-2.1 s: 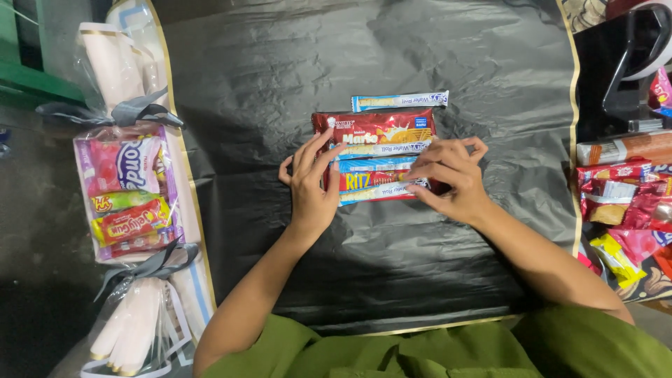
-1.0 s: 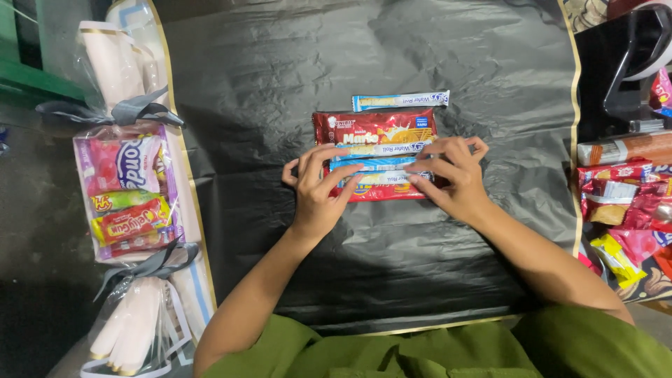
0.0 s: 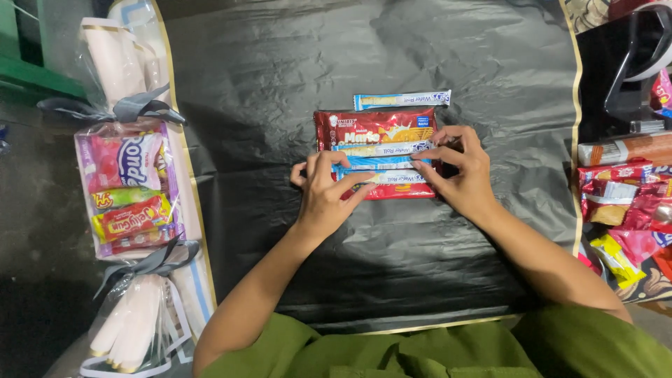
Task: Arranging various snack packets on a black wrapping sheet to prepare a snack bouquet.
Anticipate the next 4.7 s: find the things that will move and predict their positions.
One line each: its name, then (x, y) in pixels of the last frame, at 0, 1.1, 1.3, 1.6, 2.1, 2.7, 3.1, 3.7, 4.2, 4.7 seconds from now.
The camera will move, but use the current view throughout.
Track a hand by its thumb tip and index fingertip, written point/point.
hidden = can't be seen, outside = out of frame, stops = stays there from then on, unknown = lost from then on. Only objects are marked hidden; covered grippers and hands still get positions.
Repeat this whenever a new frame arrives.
left hand: (369, 183)/(365, 181) (369, 183)/(366, 183) (369, 182)/(367, 182) (369, 181)/(370, 172) (364, 179)/(374, 173) (345, 163)/(354, 138) (358, 173)/(358, 139) (375, 203)/(364, 143) (373, 199)/(375, 157) (375, 198)/(366, 146)
right hand: (418, 160)/(419, 155) (428, 163)/(423, 169) (434, 161)/(420, 171) (440, 161)/(423, 155) (421, 157)/(417, 129) (417, 165)/(416, 155) (420, 165)/(421, 159) (419, 163)/(422, 158) (419, 163)/(421, 153) (404, 192)/(406, 151)

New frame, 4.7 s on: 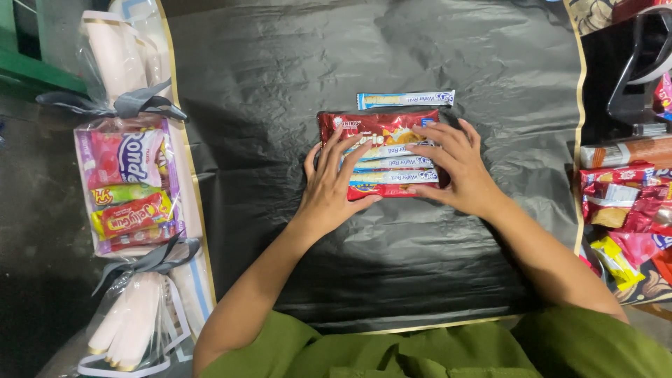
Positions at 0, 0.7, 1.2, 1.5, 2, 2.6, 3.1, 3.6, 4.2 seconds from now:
red Marie Susu biscuit packet: (380, 130) (381, 134) (380, 138) (381, 137) (382, 134) (380, 134) (379, 136) (388, 136) (394, 140)
red Ritz chocolate packet: (390, 185) (390, 181) (389, 181) (389, 182) (385, 180) (386, 178) (386, 178) (395, 182) (404, 183)
blue and white wafer roll stick: (391, 151) (456, 92) stops
blue and white wafer roll stick: (391, 164) (391, 164) (423, 130) (452, 109) stops
blue and white wafer roll stick: (392, 177) (448, 101) (452, 85) stops
left hand: (378, 197)/(370, 144) (378, 197)/(358, 137) (379, 199)/(358, 136) (381, 203)/(353, 136) (353, 170)/(353, 153) (383, 191)/(381, 153) (382, 191)/(385, 156) (384, 192)/(388, 158) (388, 195)/(390, 160)
right hand: (408, 191)/(410, 150) (468, 133)/(465, 133) (437, 149)/(450, 143) (414, 170)/(423, 138) (403, 180)/(408, 143) (397, 203)/(402, 155) (421, 182)/(417, 150) (653, 103)/(632, 104) (665, 106)/(658, 118)

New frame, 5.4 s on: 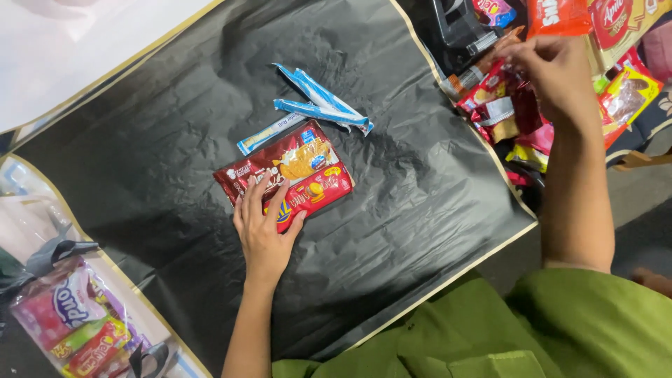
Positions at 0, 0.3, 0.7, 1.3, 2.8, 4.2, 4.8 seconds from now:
red Marie Susu biscuit packet: (276, 165) (274, 166) (274, 165) (270, 167) (267, 168) (262, 173) (267, 172)
red Ritz chocolate packet: (308, 195) (305, 197) (305, 196) (300, 199) (290, 204) (289, 206) (295, 203)
piece of clear tape: (494, 56) (502, 42) (491, 60) (320, 174) (288, 197) hidden hidden
left hand: (304, 213)/(285, 184) (303, 212)/(277, 183) (303, 213)/(278, 183) (302, 214)/(276, 183) (300, 213)/(281, 180) (299, 215)/(249, 183) (293, 210)/(233, 186)
right hand: (510, 53)/(503, 64) (513, 35)/(509, 46) (491, 53)/(514, 54) (328, 171)/(321, 165) (292, 202)/(275, 177) (319, 195)/(300, 170) (329, 162)/(325, 134)

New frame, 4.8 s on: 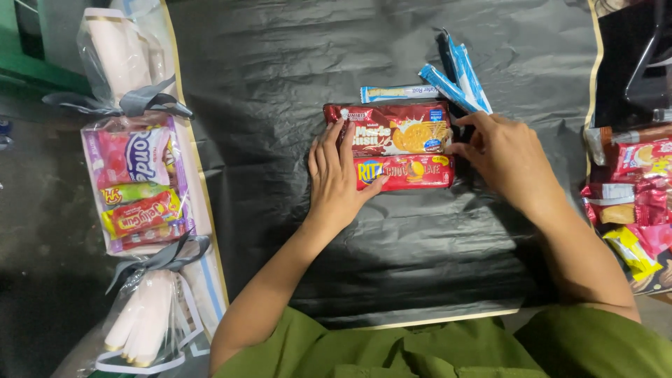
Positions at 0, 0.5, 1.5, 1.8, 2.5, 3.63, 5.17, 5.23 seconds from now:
left hand: (386, 178)/(352, 126) (386, 178)/(373, 133) (386, 178)/(373, 132) (387, 178)/(373, 132) (386, 179)/(373, 132) (386, 179)/(372, 133) (249, 231)/(252, 241) (244, 229)/(247, 237)
right hand: (450, 150)/(460, 121) (461, 137)/(468, 133) (447, 151)/(448, 150) (457, 128)/(445, 125) (444, 143)/(449, 132) (442, 151)/(441, 141) (536, 77)/(544, 87) (535, 76)/(544, 88)

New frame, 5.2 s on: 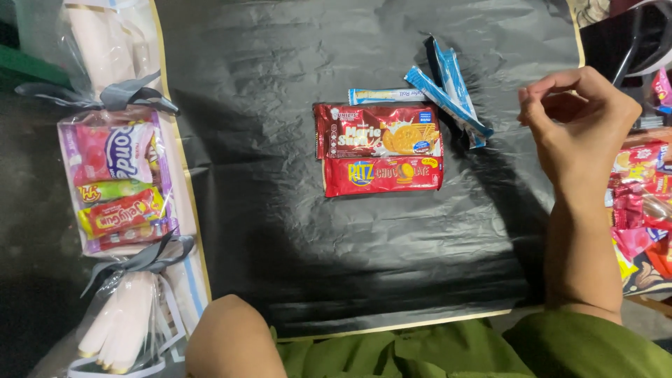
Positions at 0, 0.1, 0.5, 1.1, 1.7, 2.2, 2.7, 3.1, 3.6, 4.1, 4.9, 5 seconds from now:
blue and white wafer roll stick: (456, 84) (456, 84) (456, 84) (456, 84) (456, 84) (456, 84) (456, 84) (456, 84) (459, 90) (406, 114) (392, 137) (396, 134)
blue and white wafer roll stick: (448, 102) (448, 102) (448, 102) (448, 102) (448, 93) (397, 129) (386, 152) stops
blue and white wafer roll stick: (446, 80) (446, 80) (446, 80) (446, 80) (446, 80) (446, 80) (446, 80) (446, 80) (451, 85) (389, 124) (390, 149) (393, 149)
right hand: (523, 84)/(532, 94) (523, 83)/(531, 95) (521, 84)/(531, 94) (670, 45)/(651, 65) (457, 120)/(458, 93) (418, 143)/(409, 123) (403, 160)/(402, 149) (406, 161)/(401, 150) (449, 131)/(467, 107) (433, 138)/(434, 133) (426, 150)/(421, 153) (435, 142)/(418, 144)

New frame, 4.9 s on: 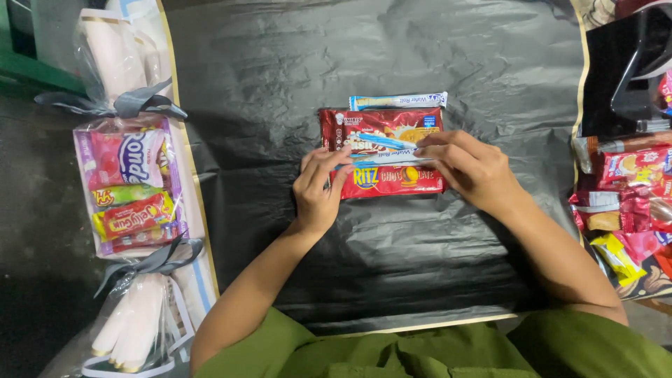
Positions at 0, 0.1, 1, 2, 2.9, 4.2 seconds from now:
blue and white wafer roll stick: (393, 143) (397, 139) (409, 130) (386, 173) stops
blue and white wafer roll stick: (391, 155) (393, 155) (411, 163) (385, 184) (397, 187) (379, 154)
left hand: (354, 165)/(348, 148) (350, 163)/(357, 159) (373, 183)/(377, 186) (371, 188)/(351, 166) (370, 205)/(367, 206) (347, 159)/(342, 161)
right hand: (428, 154)/(423, 157) (437, 146)/(420, 148) (456, 124)/(445, 127) (401, 193)/(398, 178) (477, 113)/(481, 121) (459, 137)/(441, 137)

